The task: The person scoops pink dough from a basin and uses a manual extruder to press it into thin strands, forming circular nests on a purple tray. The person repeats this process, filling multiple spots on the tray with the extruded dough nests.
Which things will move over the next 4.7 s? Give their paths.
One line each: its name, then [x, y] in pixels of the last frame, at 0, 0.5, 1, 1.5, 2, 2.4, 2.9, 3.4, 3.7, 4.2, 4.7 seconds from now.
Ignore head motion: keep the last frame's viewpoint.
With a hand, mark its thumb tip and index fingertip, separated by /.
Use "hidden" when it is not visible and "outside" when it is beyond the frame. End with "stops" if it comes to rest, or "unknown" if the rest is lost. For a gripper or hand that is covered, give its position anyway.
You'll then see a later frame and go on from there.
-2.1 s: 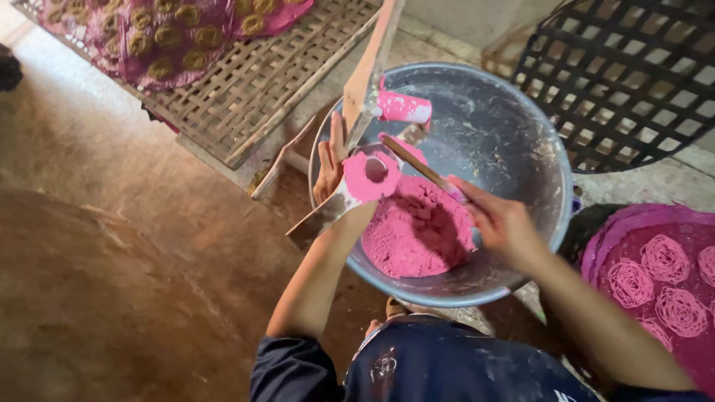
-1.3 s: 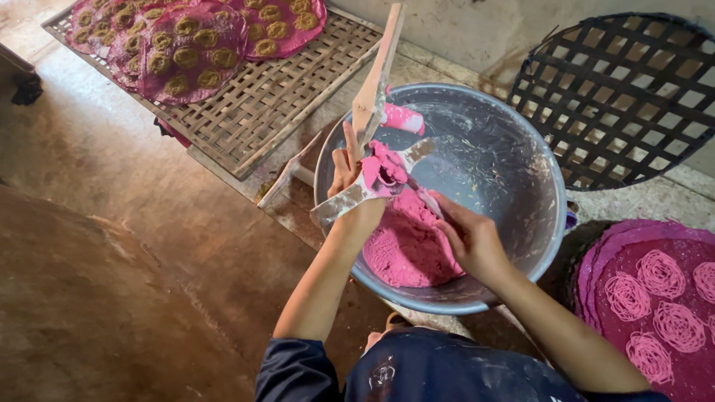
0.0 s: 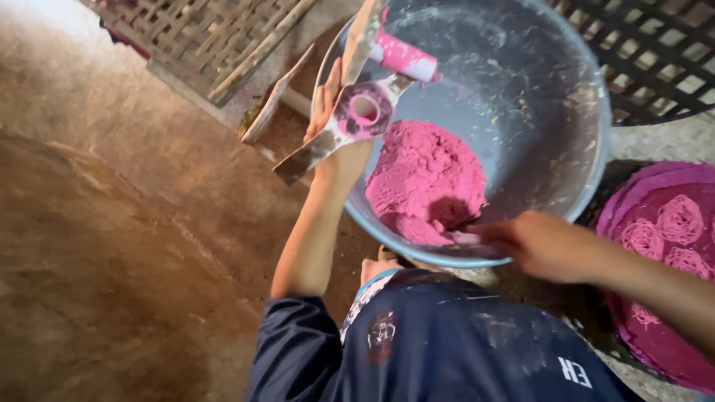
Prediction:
wooden hand dough extruder: [364, 95] [426, 128] [410, 118] [376, 93] [377, 85] [411, 122] [403, 121] [357, 83] [312, 45] [666, 242] outside
thin wooden spatula: [464, 237] [453, 138] [436, 141] [414, 140] [423, 162] [470, 142] [467, 144] [406, 143] [388, 167] [397, 142] [397, 142]
lump of pink dough: [425, 181] [418, 137] stops
left hand: [372, 112]/[360, 87] [432, 153]/[422, 108] [411, 150]/[414, 113] [377, 113]/[358, 71] [382, 111]/[365, 69] [419, 151]/[411, 100] [406, 152]/[407, 96] [357, 113]/[339, 68] [335, 82]/[312, 57] [595, 276]/[608, 242] outside
right hand: [497, 250]/[465, 232] [502, 149]/[497, 142] [474, 154]/[468, 141] [439, 167]/[423, 122] [442, 175]/[432, 146] [458, 157]/[456, 148] [441, 156]/[437, 140] [422, 159]/[411, 133] [430, 181]/[414, 156] outside outside

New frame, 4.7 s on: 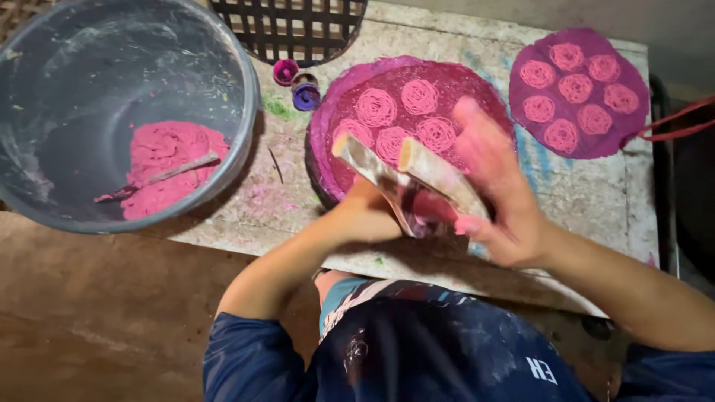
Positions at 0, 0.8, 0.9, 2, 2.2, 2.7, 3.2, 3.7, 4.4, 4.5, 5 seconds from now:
wooden hand dough extruder: [425, 195] [498, 136] [485, 126] [380, 171] [377, 159] [375, 150] [376, 143] [395, 136] [435, 154] stops
dark red round mesh sheet with dough nests: [411, 136] [406, 157] [409, 163] [396, 160] stops
round tray stacked with purple mesh sheets: [408, 136] [407, 152] [409, 155] [405, 147] stops
left hand: [435, 228]/[442, 190] [331, 186]/[311, 157] [321, 159]/[317, 127] [294, 134]/[302, 121] [287, 118]/[298, 114] [282, 103]/[297, 98] [282, 94]/[304, 83] [349, 181]/[344, 146] [349, 105]/[368, 110] [351, 112]/[368, 116] [348, 114]/[364, 118]
right hand: [475, 226]/[487, 142] [517, 204]/[486, 170] [511, 191]/[478, 166] [422, 174]/[430, 216] [420, 169]/[430, 205] [425, 163]/[438, 203] [426, 153]/[437, 184] [437, 154]/[434, 178] [477, 156]/[492, 203] [471, 158]/[493, 208] [472, 160]/[497, 200]

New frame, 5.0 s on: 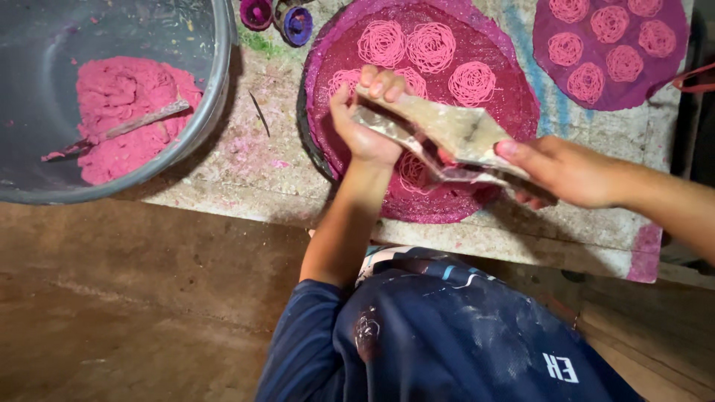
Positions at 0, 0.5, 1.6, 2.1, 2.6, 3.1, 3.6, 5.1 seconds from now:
wooden hand dough extruder: [452, 140] [455, 136] [611, 93] [570, 86] [408, 149] [375, 144] [373, 139] hidden
dark red round mesh sheet with dough nests: [425, 112] [425, 112] [420, 106] [419, 112] [412, 131] stops
round tray stacked with purple mesh sheets: [421, 109] [421, 109] [420, 101] [421, 109] [415, 141] stops
left hand: [342, 80]/[365, 86] [353, 71]/[372, 77] [361, 177]/[306, 158] [312, 93]/[307, 58] [262, 84]/[311, 100] [238, 97]/[280, 111] [239, 86]/[280, 101] [351, 232]/[369, 208]
right hand: [500, 146]/[519, 190] [504, 139]/[518, 180] [678, 121]/[597, 143] [638, 107]/[565, 140] [463, 145]/[463, 191] [422, 143]/[437, 162] [427, 141]/[441, 165] outside/[539, 32]

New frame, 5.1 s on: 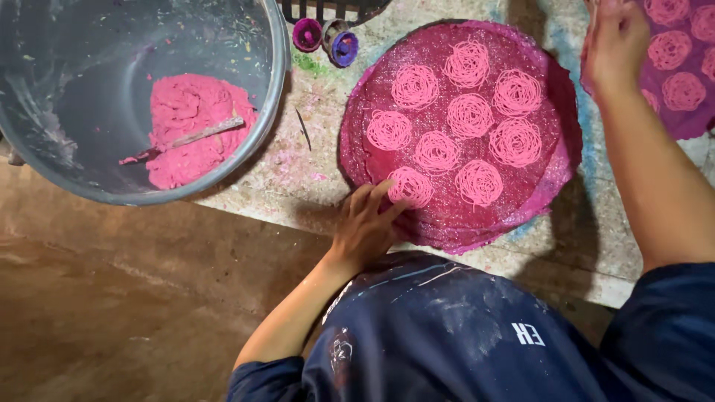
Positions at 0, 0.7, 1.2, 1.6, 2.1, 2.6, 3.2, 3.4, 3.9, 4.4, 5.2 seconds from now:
wooden hand dough extruder: hidden [526, 8] [519, 15] [519, 15] [519, 15] [519, 15] [530, 24] outside [400, 277] [165, 341] outside
lump of pink dough: [197, 127] [197, 127] [197, 127] [197, 127] [197, 127] [197, 127] [197, 127] [197, 127] [197, 127] [197, 127] [151, 214]
dark red round mesh sheet with dough nests: [458, 134] [460, 147] [450, 142] [502, 160] [636, 172] [675, 177] [683, 182] [683, 182] [683, 182] hidden hidden
left hand: [393, 226]/[411, 203] [388, 191]/[369, 181] [378, 183]/[368, 186] [442, 149]/[431, 151] [618, 106]/[606, 91] [519, 106]/[520, 78] [306, 236]/[298, 220] [323, 218]/[320, 198] [400, 276]/[424, 241] [115, 353]/[125, 313] outside
right hand: outside/[600, 34] [547, 39]/[566, 14] [542, 112]/[556, 107] [618, 127]/[628, 122] outside [702, 236]/[712, 230] [540, 60]/[553, 38] [566, 24]/[587, 7] [456, 287]/[445, 235] [227, 348]/[224, 321] [148, 236]/[139, 219]

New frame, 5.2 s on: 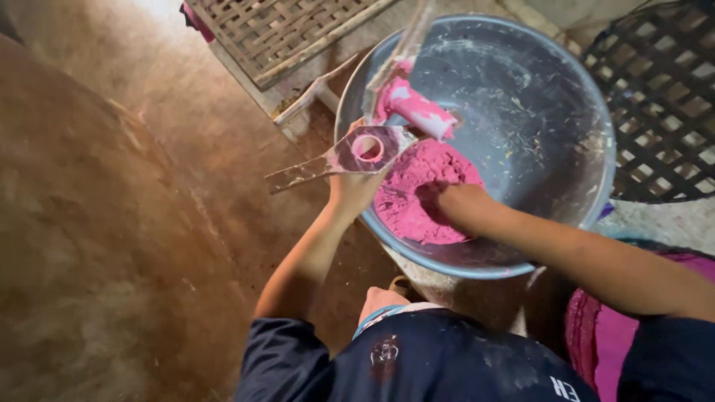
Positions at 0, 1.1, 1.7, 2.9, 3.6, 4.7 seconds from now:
wooden hand dough extruder: [374, 128] [373, 118] [441, 171] [387, 126] [380, 87] outside
thin wooden spatula: hidden [486, 201] [530, 178] [466, 135] [440, 160] [605, 217]
left hand: [395, 147]/[385, 129] [392, 134]/[373, 97] [452, 193]/[444, 167] [421, 147]/[403, 111] [387, 116]/[343, 59] [703, 401]/outside
right hand: [430, 209]/[428, 192] [498, 208]/[487, 207] [505, 185]/[506, 180] [535, 171]/[518, 147] [455, 177]/[445, 151] outside

